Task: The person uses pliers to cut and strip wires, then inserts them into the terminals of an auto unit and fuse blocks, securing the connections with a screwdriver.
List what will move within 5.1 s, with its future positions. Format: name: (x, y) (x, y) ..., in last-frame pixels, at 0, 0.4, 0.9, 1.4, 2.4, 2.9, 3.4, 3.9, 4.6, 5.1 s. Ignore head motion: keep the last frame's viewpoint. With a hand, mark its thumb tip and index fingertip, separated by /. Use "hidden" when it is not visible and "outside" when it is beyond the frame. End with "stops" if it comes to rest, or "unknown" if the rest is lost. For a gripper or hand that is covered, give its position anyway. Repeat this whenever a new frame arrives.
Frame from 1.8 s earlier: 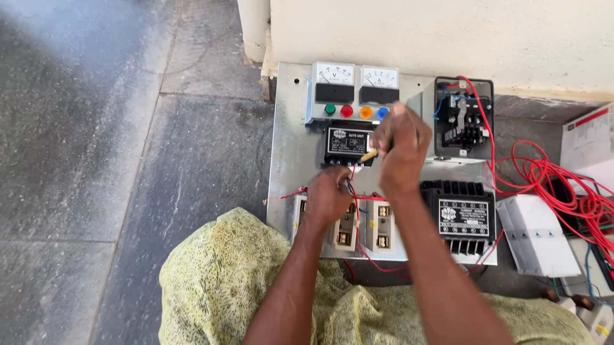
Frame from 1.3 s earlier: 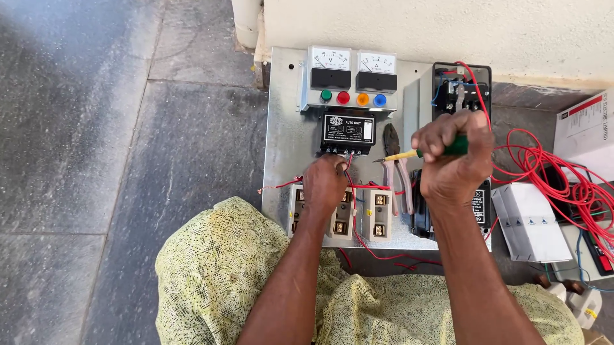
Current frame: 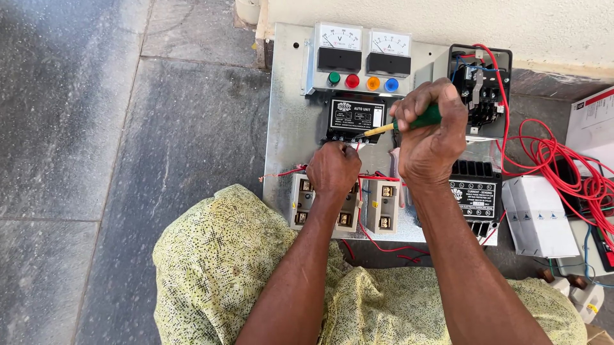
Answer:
green-handled screwdriver: (395, 126) (394, 125) (386, 126) (383, 126) (384, 130) (378, 130) (377, 131) (382, 131) stops
right hand: (453, 93)/(425, 113) (451, 97)/(422, 112) (438, 89)/(413, 118) (428, 85)/(406, 117) (425, 97)/(407, 131) (421, 83)/(408, 128) (380, 138)/(388, 109) (391, 126)/(406, 120) (391, 132)/(395, 121) (391, 132)/(398, 120)

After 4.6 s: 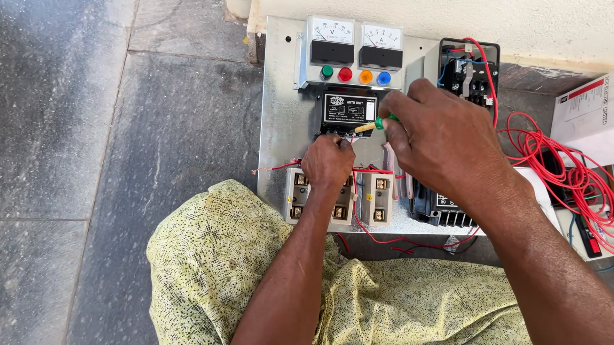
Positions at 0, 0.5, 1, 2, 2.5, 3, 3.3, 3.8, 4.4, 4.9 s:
right hand: (387, 121)/(390, 111) (387, 122)/(392, 111) (386, 129)/(387, 110) (386, 125)/(395, 112) (384, 130)/(393, 110) (388, 131)/(402, 110) (388, 135)/(401, 111) (380, 127)/(392, 105) (372, 116)/(378, 89) (375, 119)/(372, 96)

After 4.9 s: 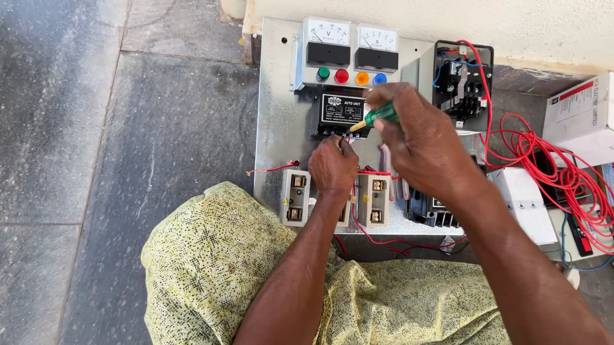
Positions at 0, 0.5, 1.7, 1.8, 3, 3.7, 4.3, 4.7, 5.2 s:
green-handled screwdriver: (368, 120) (369, 121) hidden hidden (401, 107) (371, 127) (392, 157) (402, 172) (413, 187)
left hand: (344, 141)/(342, 142) (343, 142)/(343, 144) (418, 116)/(412, 94) (414, 115)/(406, 108) (351, 128)/(359, 125) (340, 134)/(353, 129) (334, 143)/(336, 140) (342, 151)/(335, 144) (330, 151)/(333, 144)
right hand: (374, 120)/(372, 97) (372, 121)/(376, 100) (404, 105)/(392, 74) (400, 106)/(388, 76) (403, 77)/(396, 117) (403, 80)/(387, 115) (397, 136)/(397, 145) (353, 168)/(359, 176) (368, 156)/(372, 167)

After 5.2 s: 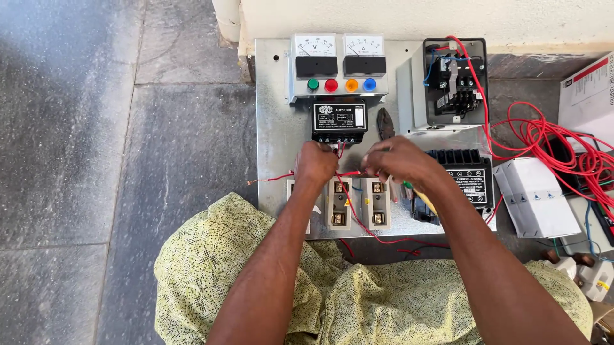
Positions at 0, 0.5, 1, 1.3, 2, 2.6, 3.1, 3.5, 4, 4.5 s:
green-handled screwdriver: (413, 190) (369, 154) (428, 197) (408, 182) (369, 154) (445, 190) (388, 165) (392, 160) (399, 162) (401, 162)
long thin red wire: (369, 233) (369, 231) (367, 231) (368, 234) (364, 227) (409, 213) (412, 216) (416, 215) (417, 215) (404, 199)
left hand: (329, 160)/(332, 153) (325, 155)/(331, 159) (327, 157)/(330, 159) (332, 160)/(331, 159) (337, 163)/(329, 159) (329, 158)/(329, 157) (325, 154)/(327, 158) (322, 153)/(323, 159) (343, 174)/(342, 162) (352, 173)/(362, 158)
right hand: (364, 162)/(370, 172) (354, 162)/(353, 158) (340, 163)/(346, 163) (344, 173)/(346, 170) (353, 161)/(355, 161) (371, 175)/(370, 176) (375, 172)/(375, 167) (377, 163)/(380, 155) stops

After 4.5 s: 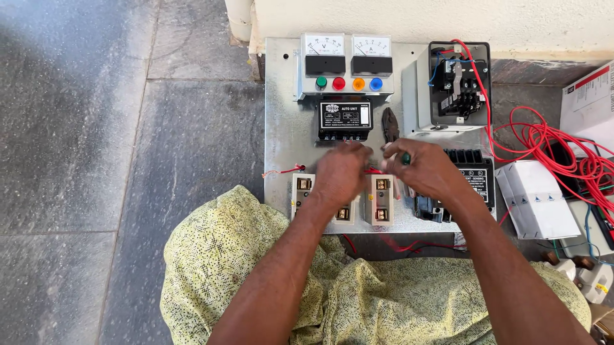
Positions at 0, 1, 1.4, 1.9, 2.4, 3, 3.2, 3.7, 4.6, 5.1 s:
green-handled screwdriver: (406, 159) (393, 157) (389, 150) (391, 146) (397, 146) (396, 144) (396, 145) (392, 149) (396, 159) (396, 163)
long thin red wire: (408, 192) (405, 214) (411, 209) (422, 209) (423, 209) (419, 200) (419, 201) (409, 202) (412, 208) (409, 209)
short red wire: (286, 171) (299, 168) hidden hidden hidden hidden hidden hidden (293, 171) (292, 170)
left hand: (358, 169)/(368, 154) (288, 165)/(285, 165) (293, 158)/(290, 156) (294, 160)/(293, 158) (291, 160)/(288, 157) (296, 165)/(297, 162) (296, 164)/(298, 163) (292, 159)/(291, 165) (276, 177)/(267, 179) (277, 176)/(270, 177)
right hand: (383, 163)/(386, 155) (374, 161)/(377, 156) (370, 153)/(371, 150) (371, 149)/(373, 147) (377, 151)/(380, 148) (374, 148)/(377, 148) (374, 148)/(376, 148) (375, 155)/(376, 155) (381, 165)/(382, 159) (379, 168)/(381, 165)

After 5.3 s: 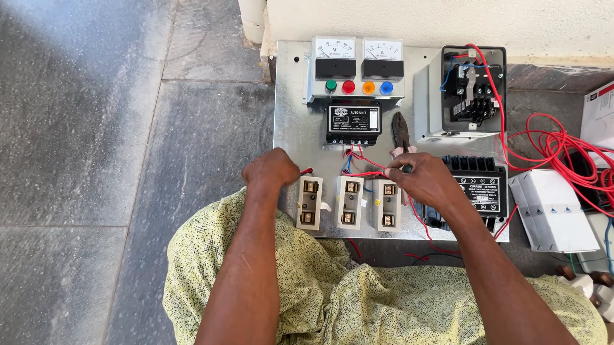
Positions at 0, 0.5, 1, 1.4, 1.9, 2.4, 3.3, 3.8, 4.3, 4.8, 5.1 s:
green-handled screwdriver: (407, 169) (406, 171) (407, 171) (418, 167) (411, 173) (409, 174) (402, 214) stops
pink-handled pliers: (403, 149) (403, 149) (403, 149) (403, 149) (403, 149) (403, 149) (403, 149) (395, 135) (407, 95) (367, 156) (385, 169)
long thin red wire: (418, 217) (418, 217) (444, 226) (451, 229) (429, 215) (423, 215) (401, 216) (411, 203) (420, 195) (412, 161) (416, 162)
short red wire: (303, 172) (305, 171) (302, 173) (300, 175) (297, 176) (287, 179) stops
left hand: (293, 173)/(283, 170) (294, 171)/(289, 177) (282, 179)/(281, 182) (283, 176)/(276, 176) (284, 166)/(282, 166) (366, 168)/(382, 155) (371, 170)/(375, 169) (374, 164)/(374, 163) (372, 160)/(373, 157) (366, 151)/(369, 151) (365, 150)/(368, 150)
right hand: (389, 174)/(392, 171) (389, 175)/(391, 172) (390, 173)/(392, 168) (395, 168)/(398, 167) (390, 175)/(393, 170) (392, 182)/(389, 170) (420, 163)/(417, 143) (386, 160)/(413, 148) (453, 104)/(435, 108) (409, 211)/(410, 186) (425, 219)/(428, 192)

